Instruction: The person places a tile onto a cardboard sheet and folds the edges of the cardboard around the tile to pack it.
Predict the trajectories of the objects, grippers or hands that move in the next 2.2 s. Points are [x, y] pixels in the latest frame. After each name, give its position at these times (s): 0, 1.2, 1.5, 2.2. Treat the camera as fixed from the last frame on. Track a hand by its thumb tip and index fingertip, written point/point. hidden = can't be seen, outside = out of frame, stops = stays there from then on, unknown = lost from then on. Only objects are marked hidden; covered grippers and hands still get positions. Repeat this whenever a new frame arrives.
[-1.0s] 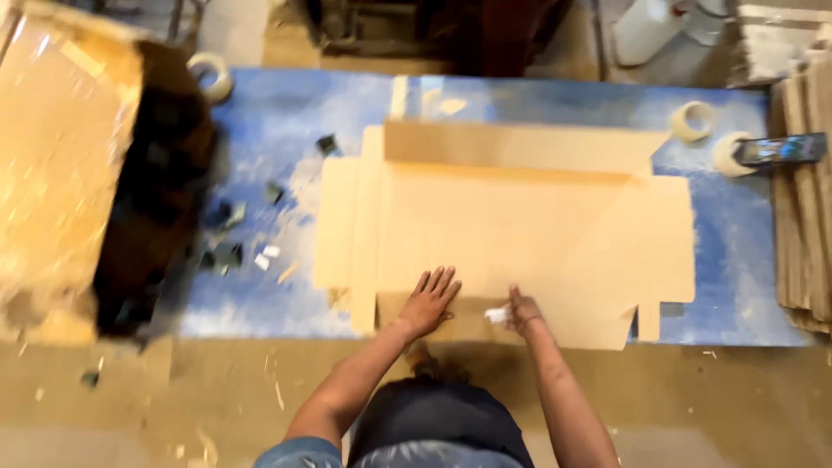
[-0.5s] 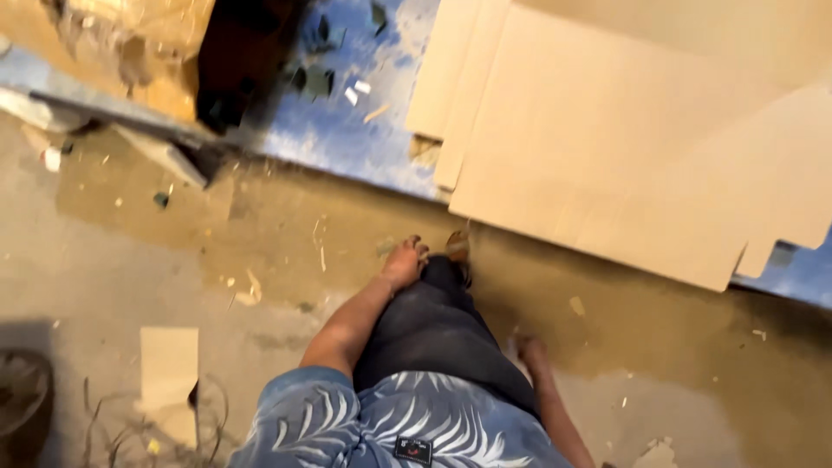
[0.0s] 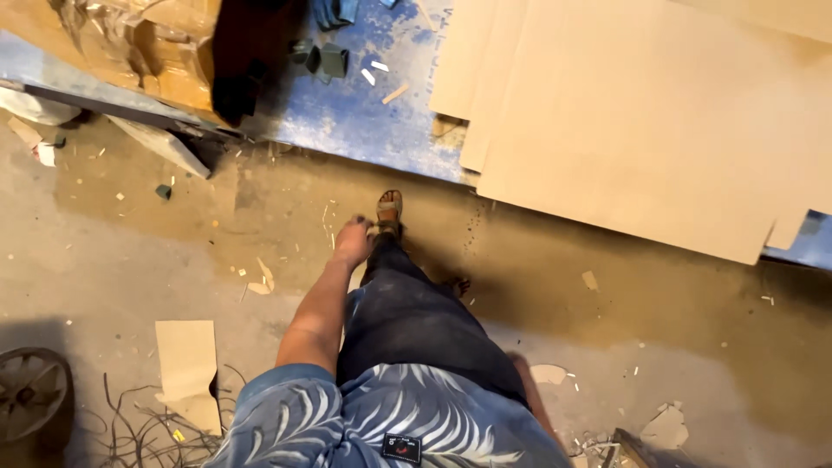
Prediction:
dark green corner protector: [334, 62] [200, 0] [294, 85] [405, 298]
small white paper pieces: hidden [454, 249] [433, 234] [432, 272]
left hand: [374, 235]/[373, 225] [347, 135]/[346, 117] [389, 159]/[394, 137] [416, 286]/[425, 276]
right hand: [512, 330]/[513, 342] [451, 246]/[460, 235] [428, 238]/[434, 224] [430, 287]/[429, 278]

